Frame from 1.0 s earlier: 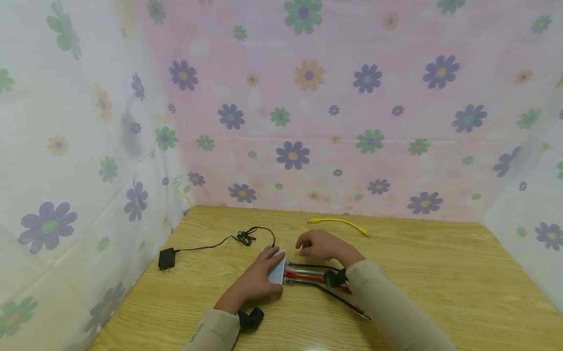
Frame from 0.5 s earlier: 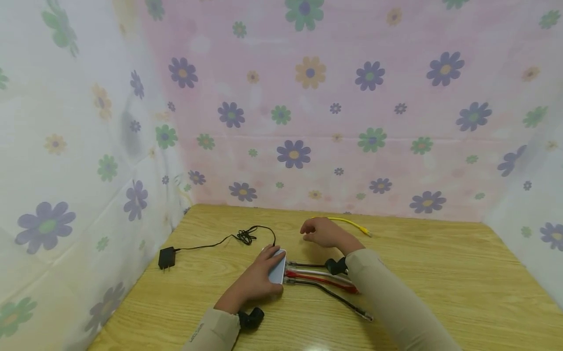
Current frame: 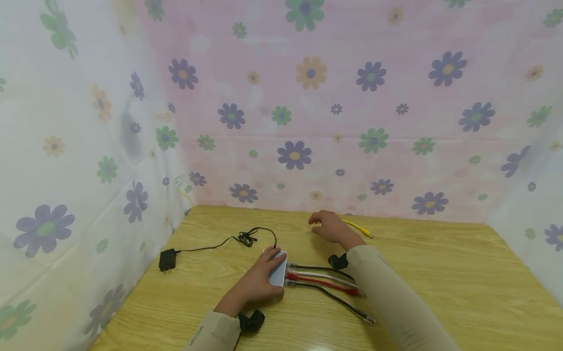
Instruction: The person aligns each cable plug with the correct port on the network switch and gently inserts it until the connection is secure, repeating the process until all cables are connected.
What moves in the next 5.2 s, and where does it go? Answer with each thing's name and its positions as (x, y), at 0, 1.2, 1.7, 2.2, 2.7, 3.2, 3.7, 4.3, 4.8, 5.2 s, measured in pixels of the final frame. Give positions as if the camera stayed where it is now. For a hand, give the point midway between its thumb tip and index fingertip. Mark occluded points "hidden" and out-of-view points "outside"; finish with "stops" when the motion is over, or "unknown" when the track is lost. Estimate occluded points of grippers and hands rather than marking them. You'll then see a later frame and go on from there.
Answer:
yellow ethernet cable: (350, 223) (350, 224) (353, 229) (359, 236) (316, 230) (316, 234) (310, 243) (305, 254) (301, 260) (298, 261)
right hand: (304, 226) (312, 222) (313, 230) (312, 230) (310, 230) (309, 234) (305, 243) (301, 252) (297, 257) (294, 259)

